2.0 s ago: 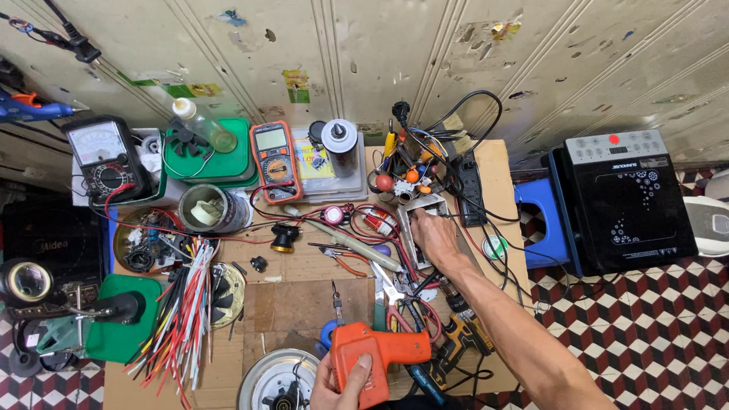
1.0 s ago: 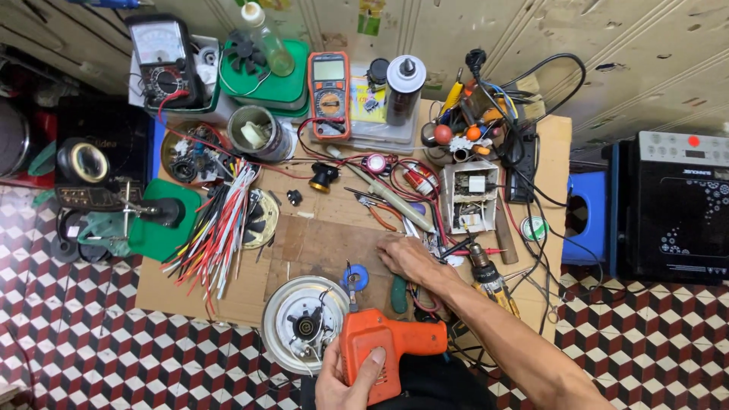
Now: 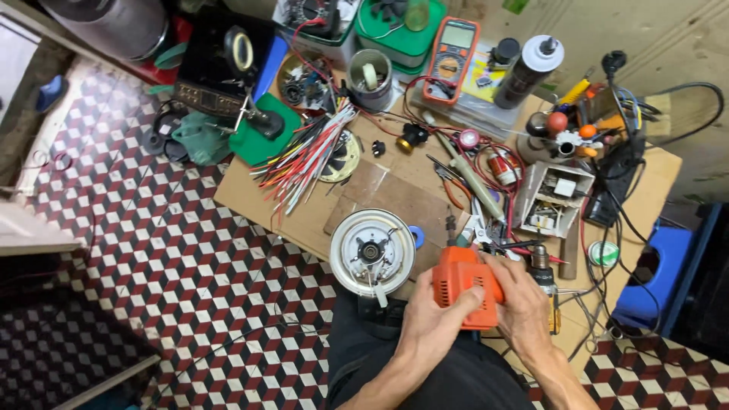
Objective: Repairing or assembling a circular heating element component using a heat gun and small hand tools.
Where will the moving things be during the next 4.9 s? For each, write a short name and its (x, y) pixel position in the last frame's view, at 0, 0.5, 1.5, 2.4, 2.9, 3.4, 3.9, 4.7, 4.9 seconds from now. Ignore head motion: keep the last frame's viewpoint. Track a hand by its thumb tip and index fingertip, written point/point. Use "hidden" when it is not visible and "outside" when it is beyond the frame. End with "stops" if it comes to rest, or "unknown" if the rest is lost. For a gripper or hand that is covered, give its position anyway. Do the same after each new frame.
orange soldering gun: (467, 287) (520, 274) (510, 292) (508, 293) (508, 295) (507, 295) (495, 271) (455, 254) (455, 254)
left hand: (474, 289)/(451, 268) (334, 285)/(335, 278) (340, 287)/(331, 275) (331, 281)/(330, 271) (343, 303)/(344, 297) (368, 310)/(367, 296) (374, 289)/(366, 278) (384, 325)/(370, 303) (380, 323)/(376, 309)
right hand: (479, 298)/(484, 255) (477, 288)/(481, 279) (472, 311)/(475, 310) (469, 314)/(472, 305) (468, 314)/(471, 305) (468, 314)/(471, 305) (491, 290)/(501, 278) (421, 283)/(422, 279) (384, 289)/(388, 276)

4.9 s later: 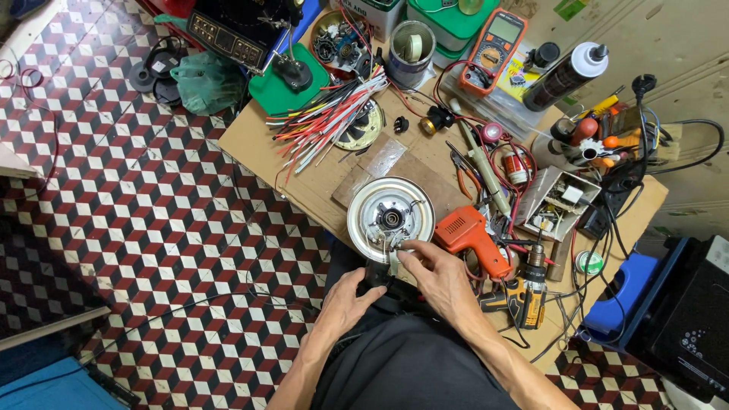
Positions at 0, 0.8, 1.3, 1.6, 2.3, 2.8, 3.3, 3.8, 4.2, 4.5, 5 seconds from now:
left hand: (385, 289)/(378, 277) (375, 311)/(368, 292) (383, 324)/(380, 307) (387, 317)/(381, 307) (389, 231)/(383, 228) (378, 239)/(379, 241) (379, 251)/(372, 246) (382, 251)/(376, 254) stops
right hand: (404, 253)/(405, 243) (388, 292)/(392, 289) (391, 294)/(391, 300) (408, 284)/(412, 293) (413, 291)/(424, 290) (391, 249)/(389, 239) stops

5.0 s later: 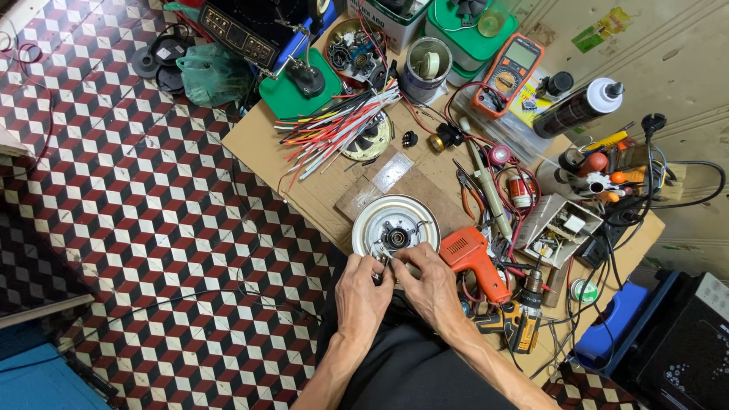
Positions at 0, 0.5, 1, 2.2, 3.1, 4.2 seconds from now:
left hand: (388, 271)/(378, 271) (388, 271)/(377, 272) (386, 271)/(377, 274) (367, 263)/(365, 258) (377, 257)/(381, 245) (378, 258)/(380, 248)
right hand: (399, 265)/(398, 258) (396, 265)/(398, 257) (401, 265)/(402, 258) (397, 279)/(400, 259) (416, 279)/(417, 275) (413, 282)/(407, 274)

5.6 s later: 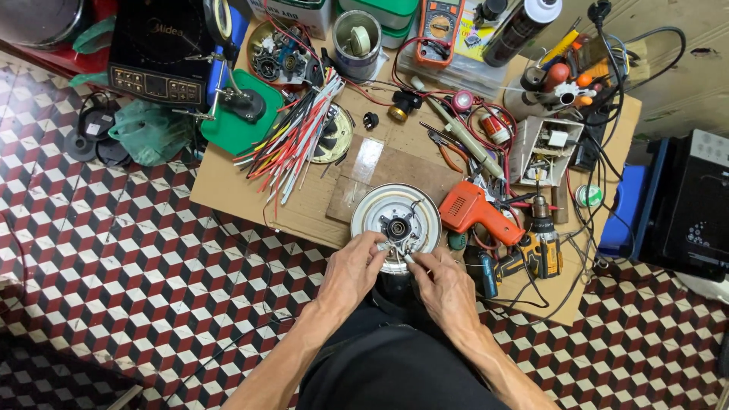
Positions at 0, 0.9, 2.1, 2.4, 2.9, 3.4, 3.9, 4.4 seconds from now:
right hand: (414, 267)/(415, 260) (418, 273)/(414, 259) (406, 272)/(405, 262) (398, 265)/(401, 249) (400, 264)/(402, 257) (399, 263)/(403, 260) (406, 279)/(408, 259) (412, 284)/(405, 284)

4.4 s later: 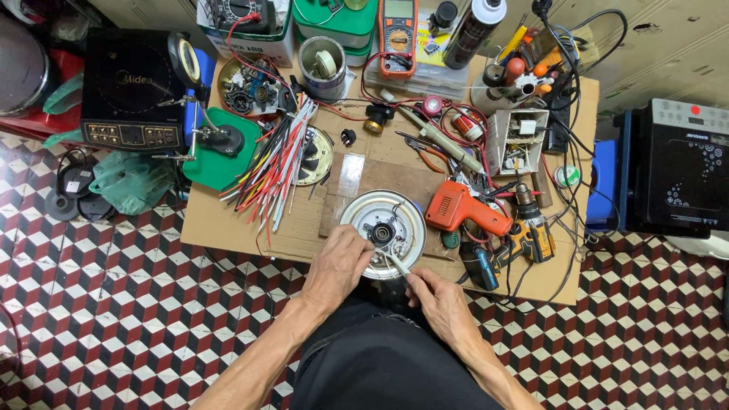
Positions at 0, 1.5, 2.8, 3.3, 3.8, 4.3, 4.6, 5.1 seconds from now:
left hand: (371, 257)/(368, 249) (368, 256)/(365, 246) (362, 252)/(357, 243) (371, 248)/(364, 243) (371, 249)/(369, 243) (376, 242)/(366, 243) (370, 242)/(364, 244) (370, 239)/(362, 242)
right hand: (410, 279)/(403, 280) (381, 258)/(386, 257) (399, 287)/(409, 299) (400, 283)/(411, 300) (393, 278)/(403, 294) (398, 279)/(399, 294) (397, 280)/(396, 296) (393, 281)/(402, 297)

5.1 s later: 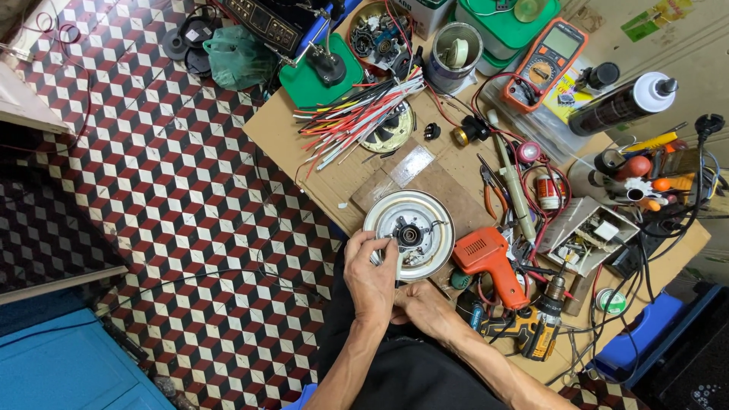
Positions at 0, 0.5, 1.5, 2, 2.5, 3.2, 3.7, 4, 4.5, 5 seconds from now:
orange soldering gun: (487, 257) (487, 257) (487, 257) (510, 257) (497, 251) (554, 277) (544, 273) (545, 274) (543, 274) (539, 275)
left hand: (396, 244)/(387, 242) (396, 245)/(387, 246) (402, 312)/(372, 257) (400, 306)/(362, 261) (408, 294)/(383, 259) (397, 252)/(392, 240) (398, 247)/(390, 246) stops
right hand: (390, 293)/(389, 311) (390, 294)/(387, 310) (392, 277)/(389, 290) (498, 277)/(493, 271) (495, 278)/(517, 251) (507, 282)/(507, 281) (499, 282)/(499, 276) stops

